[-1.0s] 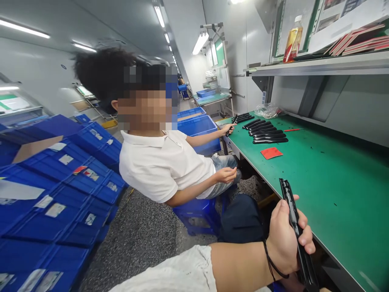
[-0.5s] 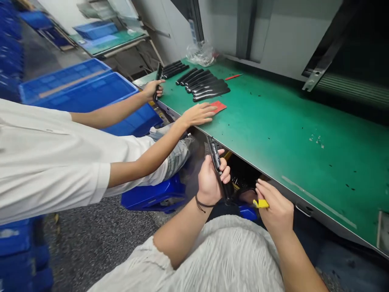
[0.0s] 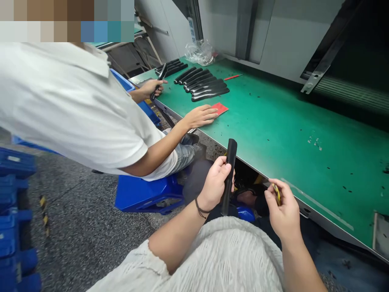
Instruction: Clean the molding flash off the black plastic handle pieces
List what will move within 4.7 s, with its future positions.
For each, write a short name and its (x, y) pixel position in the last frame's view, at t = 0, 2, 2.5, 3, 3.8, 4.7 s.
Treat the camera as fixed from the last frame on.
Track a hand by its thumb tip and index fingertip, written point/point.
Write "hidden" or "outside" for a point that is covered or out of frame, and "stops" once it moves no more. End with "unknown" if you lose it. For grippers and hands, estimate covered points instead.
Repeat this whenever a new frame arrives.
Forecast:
black plastic handle piece: (229, 177) (260, 199) (259, 194) (259, 190) (253, 171) (237, 156)
yellow utility knife: (277, 195) hidden hidden (296, 195) (282, 208) (276, 197)
left hand: (231, 162)/(231, 164) (264, 174)/(271, 185) (263, 168)/(269, 181) (262, 164)/(270, 172) (251, 147)/(261, 155) (228, 137)/(240, 141)
right hand: (267, 191)/(268, 182) (264, 194)/(280, 196) (258, 200)/(272, 199) (257, 204)/(268, 202) (245, 219)/(261, 216) (279, 201)/(278, 175)

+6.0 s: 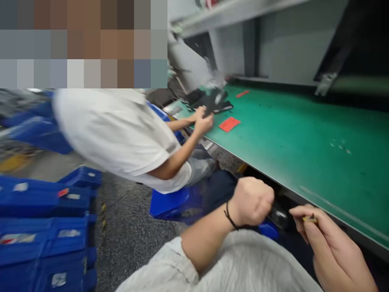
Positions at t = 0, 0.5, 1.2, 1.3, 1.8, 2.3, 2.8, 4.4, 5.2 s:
black plastic handle piece: (275, 214) (285, 221) (278, 212) (280, 209) (273, 219) (276, 225) (275, 222) hidden (245, 177)
yellow utility knife: (311, 219) (317, 221) (328, 225) (332, 225) (331, 220) (329, 214) (328, 209) (303, 233) (289, 223)
left hand: (278, 203)/(269, 209) (284, 203)/(274, 211) (274, 192)/(270, 210) (275, 190)/(271, 211) (283, 199)/(285, 214) (286, 205)/(291, 220) (287, 194)/(286, 210) unknown
right hand: (306, 225)/(296, 220) (283, 250)/(292, 231) (274, 223)/(289, 214) (275, 218)/(290, 213) (292, 211)/(302, 206) (290, 205)/(312, 221) (281, 211)/(297, 217) (259, 238)/(279, 243) (302, 227)/(282, 200)

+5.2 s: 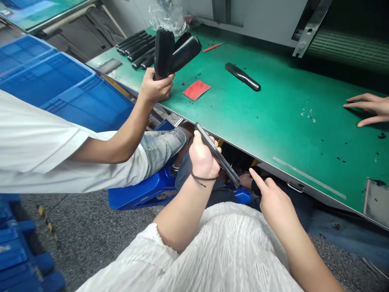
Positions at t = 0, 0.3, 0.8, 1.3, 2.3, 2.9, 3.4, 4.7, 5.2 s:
black plastic handle piece: (217, 154) (219, 158) (256, 194) (252, 198) (250, 183) (255, 188) (248, 204) (254, 199) (263, 195)
yellow utility knife: (261, 195) (257, 193) (269, 205) (272, 203) (278, 199) (297, 194) hidden hidden (314, 179)
left hand: (195, 130)/(206, 137) (197, 133)/(208, 140) (250, 180)/(253, 181) (250, 181)/(243, 189) (251, 164)/(242, 185) (252, 169)/(242, 187) (265, 179)/(257, 199) (271, 185)/(261, 196) (272, 192)/(259, 200)
right hand: (271, 193)/(255, 172) (244, 192)/(247, 170) (255, 201)/(256, 202) (252, 217)/(260, 202) (260, 198)/(266, 195) (251, 197)/(274, 201) (269, 185)/(275, 193) (279, 179)/(286, 189) (275, 193)/(294, 196)

